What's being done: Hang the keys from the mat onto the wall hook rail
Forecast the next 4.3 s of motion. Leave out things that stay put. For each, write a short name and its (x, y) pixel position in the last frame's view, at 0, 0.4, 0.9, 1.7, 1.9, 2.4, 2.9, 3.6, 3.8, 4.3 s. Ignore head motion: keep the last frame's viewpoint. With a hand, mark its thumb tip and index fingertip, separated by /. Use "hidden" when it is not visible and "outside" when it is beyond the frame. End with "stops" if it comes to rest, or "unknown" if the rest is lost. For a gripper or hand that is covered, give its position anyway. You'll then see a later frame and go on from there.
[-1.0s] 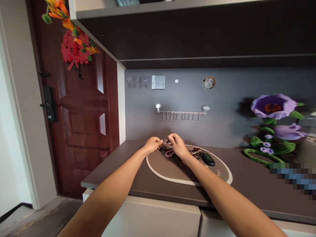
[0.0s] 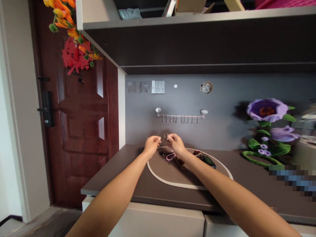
silver keys on ring: (165, 139) (163, 128) stops
black-headed keys on ring: hidden hidden hidden hidden hidden (162, 154) (162, 154) (162, 146) (163, 145) (163, 144)
left hand: (161, 138)/(162, 140) (158, 143)/(159, 146) (157, 143)/(158, 146) (157, 146)/(159, 146) (159, 149)/(161, 147) (159, 154)/(164, 151) (160, 153)/(162, 154) (161, 144)/(163, 147) (162, 142)/(163, 144) (162, 141)/(163, 143)
right hand: (167, 135)/(168, 137) (166, 123)/(165, 123) (164, 122)/(163, 123) (165, 132)/(166, 129) (168, 141)/(167, 138) (170, 150)/(167, 148) (169, 150)/(167, 149) (168, 149)/(166, 147) stops

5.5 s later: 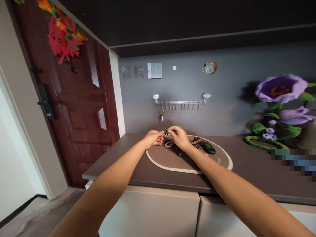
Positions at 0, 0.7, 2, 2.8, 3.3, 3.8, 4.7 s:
black-headed keys on ring: (166, 134) (168, 114) stops
black-headed keys on ring: hidden hidden hidden hidden (163, 143) (163, 143) (165, 132)
left hand: (164, 131)/(163, 136) (164, 137)/(163, 140) (163, 139)/(163, 140) (165, 142)/(164, 145) (164, 142)/(163, 145) (159, 140)/(160, 141) (159, 130)/(161, 133)
right hand: (169, 130)/(168, 131) (170, 111)/(169, 112) (168, 112)/(167, 112) (175, 129)/(173, 129) (173, 133)/(171, 132) (174, 135)/(172, 134) (170, 135)/(169, 132)

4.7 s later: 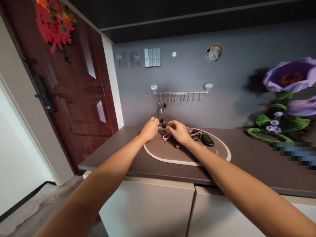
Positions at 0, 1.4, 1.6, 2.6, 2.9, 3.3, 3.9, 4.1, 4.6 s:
black-headed keys on ring: (163, 124) (165, 124) (166, 124) (171, 111) (169, 105) stops
left hand: (157, 123)/(159, 125) (161, 124)/(162, 127) (163, 125)/(163, 129) (160, 130)/(162, 133) (160, 130)/(162, 133) (160, 131)/(162, 134) (160, 130)/(161, 133) (160, 130)/(161, 133) (161, 133)/(162, 135)
right hand: (168, 127)/(167, 124) (171, 121)/(170, 123) (170, 121)/(170, 123) (173, 106)/(174, 108) (172, 101)/(172, 102) (170, 101)/(170, 101) (172, 104)/(171, 104) (171, 104)/(170, 104) (170, 106)/(170, 104)

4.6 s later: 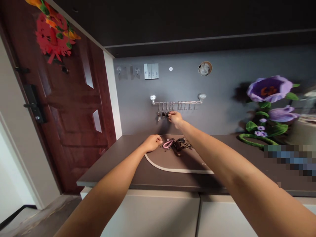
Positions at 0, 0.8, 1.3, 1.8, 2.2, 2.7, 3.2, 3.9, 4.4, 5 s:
small metal keys on ring: hidden hidden hidden (172, 141) (171, 140) (167, 140) (168, 138) (173, 130) (172, 114) (171, 116)
left hand: (161, 142)/(162, 143) (170, 146)/(170, 145) (166, 144)/(166, 145) (161, 139)/(162, 141) (161, 136)/(162, 137) (166, 134)/(164, 135) (167, 134)/(165, 135) (165, 137)/(166, 139) stops
right hand: (169, 115)/(168, 113) (177, 138)/(174, 135) (175, 138)/(172, 137) (174, 139)/(172, 137) (174, 138)/(170, 137) (170, 138)/(166, 135) (170, 136)/(168, 137) (175, 126)/(175, 127) (174, 109)/(173, 110) (172, 111)/(171, 112)

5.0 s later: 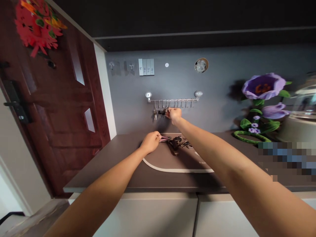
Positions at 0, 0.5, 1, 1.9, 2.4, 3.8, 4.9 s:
keychain with pink loop: (164, 139) (164, 139) (164, 139) (166, 139) (164, 139) (164, 130) (172, 142)
left hand: (160, 137)/(161, 139) (160, 137)/(161, 139) (161, 139)/(161, 140) (166, 135)/(167, 135) (165, 139)/(165, 138) (164, 128)/(165, 127) (167, 123)/(168, 127)
right hand: (169, 109)/(168, 110) (169, 110)/(168, 111) (168, 113)/(168, 112) (178, 131)/(175, 129) (177, 133)/(173, 131) (170, 132)/(171, 131) (174, 127)/(173, 130)

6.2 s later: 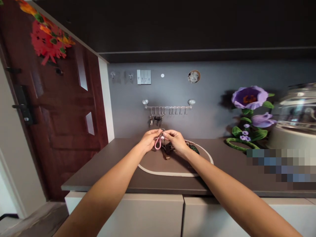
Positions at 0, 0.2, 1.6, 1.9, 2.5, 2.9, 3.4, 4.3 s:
keychain with pink loop: (159, 142) (159, 140) (162, 123) stops
left hand: (162, 130)/(162, 130) (161, 130)/(162, 129) (155, 134)/(157, 136) (155, 135)/(156, 137) (158, 139)/(159, 138) (159, 143)/(162, 142) (160, 143)/(162, 144) (158, 140)/(158, 141)
right hand: (164, 133)/(163, 134) (165, 131)/(164, 132) (167, 115)/(166, 118) (166, 117)/(166, 118) (168, 120)/(168, 119) (169, 127)/(168, 125) (169, 138)/(166, 137) (167, 140)/(165, 140)

